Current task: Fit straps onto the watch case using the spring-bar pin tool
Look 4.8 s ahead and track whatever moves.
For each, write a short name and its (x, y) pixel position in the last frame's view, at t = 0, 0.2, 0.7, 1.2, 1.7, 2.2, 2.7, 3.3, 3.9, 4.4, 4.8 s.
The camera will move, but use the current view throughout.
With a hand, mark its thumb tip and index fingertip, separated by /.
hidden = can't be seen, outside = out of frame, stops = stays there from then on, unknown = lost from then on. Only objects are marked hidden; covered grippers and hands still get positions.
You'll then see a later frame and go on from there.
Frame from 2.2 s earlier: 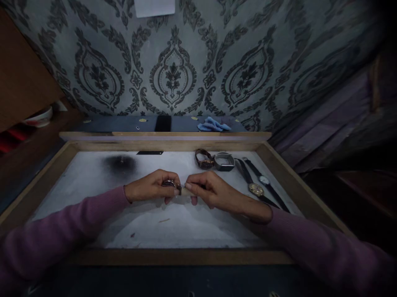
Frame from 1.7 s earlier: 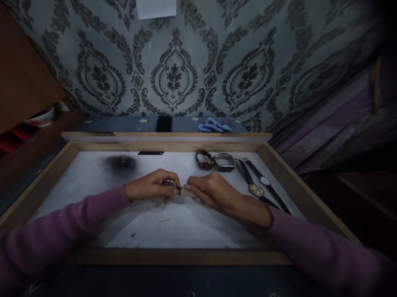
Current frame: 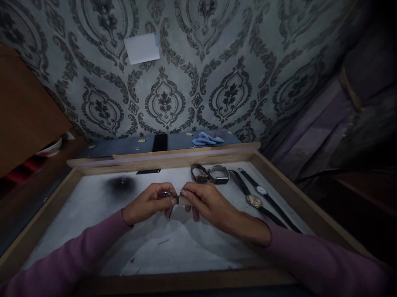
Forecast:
left hand: (181, 200)/(175, 202) (181, 201)/(174, 203) (172, 199)/(174, 204) (177, 211)/(172, 208) (180, 204)/(174, 210) (178, 203)/(173, 209) stops

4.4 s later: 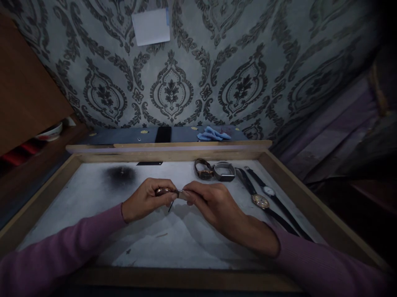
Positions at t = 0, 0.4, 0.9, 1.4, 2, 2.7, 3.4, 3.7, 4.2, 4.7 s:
left hand: (178, 195)/(175, 202) (178, 194)/(175, 202) (178, 194)/(176, 201) (181, 195)/(176, 202) (180, 196)/(177, 202) (180, 199)/(176, 204) (181, 202)/(175, 204) stops
right hand: (185, 193)/(183, 199) (185, 193)/(183, 198) (186, 191)/(185, 201) (185, 191)/(184, 204) (184, 192)/(183, 203) (184, 192)/(183, 205) (185, 196)/(189, 210) (185, 197)/(188, 211) (183, 197)/(186, 209) (183, 196)/(184, 210)

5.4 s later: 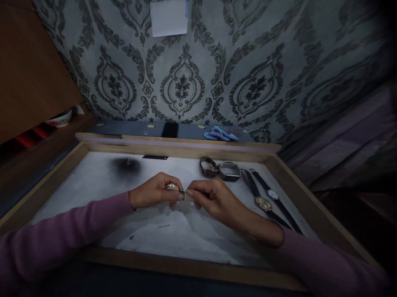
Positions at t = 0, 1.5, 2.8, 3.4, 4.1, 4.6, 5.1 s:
left hand: (187, 199)/(180, 200) (186, 201)/(179, 202) (184, 203)/(180, 204) (182, 209)/(181, 202) (187, 198)/(180, 199) stops
right hand: (189, 192)/(194, 207) (195, 196)/(200, 207) (190, 197)/(195, 209) (195, 197)/(204, 209) (192, 195)/(200, 206) (190, 194)/(195, 206) (189, 195)/(195, 208)

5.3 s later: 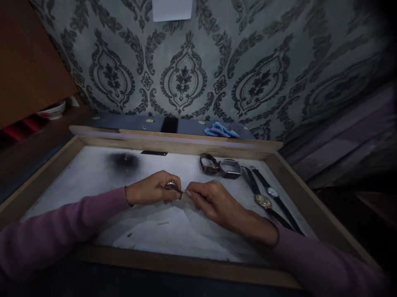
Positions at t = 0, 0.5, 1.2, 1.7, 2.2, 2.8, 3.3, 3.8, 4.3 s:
right hand: (190, 194)/(195, 205) (192, 198)/(204, 207) (191, 196)/(200, 208) (190, 194)/(196, 207) (189, 195)/(198, 209) (189, 194)/(199, 207) (189, 195)/(199, 206) (188, 195)/(198, 206) (187, 194)/(194, 206)

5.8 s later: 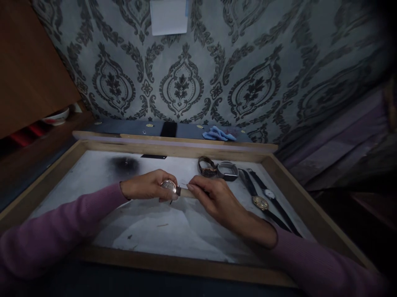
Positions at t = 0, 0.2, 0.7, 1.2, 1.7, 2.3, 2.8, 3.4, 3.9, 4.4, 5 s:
round watch with brown leather strap: (169, 187) (168, 184) (168, 189) (159, 191) (158, 189) (159, 189) (157, 181) (156, 186) (165, 190) (169, 193) (171, 198)
thin metal spring-bar tool: (186, 185) (186, 182) (186, 183) (183, 193) hidden hidden (175, 176) hidden hidden hidden hidden
left hand: (181, 199)/(173, 197) (180, 196)/(175, 195) (170, 194)/(164, 195) (156, 191)/(151, 190) (142, 190)/(143, 185) (138, 182)/(138, 177) (135, 168)/(138, 166) (158, 169)/(157, 169) (170, 169)/(162, 176) (170, 172)/(160, 178) (173, 179)/(166, 180)
right hand: (189, 186)/(191, 197) (189, 183)/(191, 195) (189, 184)/(193, 195) (187, 194)/(189, 202) (182, 182)/(182, 184) (181, 195)/(181, 194) (183, 186)/(179, 183) (183, 203)/(175, 177) (184, 173)/(182, 175) (180, 177)/(186, 188) (178, 183)/(177, 187)

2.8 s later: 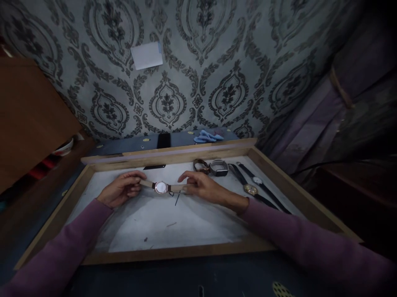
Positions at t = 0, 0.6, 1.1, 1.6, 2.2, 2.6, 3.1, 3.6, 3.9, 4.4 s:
round watch with brown leather strap: (161, 188) (161, 192) (168, 193) (172, 195) (174, 199) (174, 192) (174, 192) (173, 187) stops
left hand: (141, 180)/(143, 178) (160, 177)/(159, 178) (169, 175)/(164, 182) (169, 177)/(163, 184) (173, 183)/(168, 185) (170, 180)/(169, 182) (175, 182)/(171, 184) (172, 179)/(175, 183) (175, 183)/(171, 190) (167, 171)/(167, 177)
right hand: (184, 188)/(180, 186) (184, 200)/(175, 181) (180, 176)/(180, 178) (179, 180)/(185, 188) (177, 185)/(177, 189) (177, 183)/(174, 182) (176, 185)/(176, 186) (173, 188)/(177, 184) stops

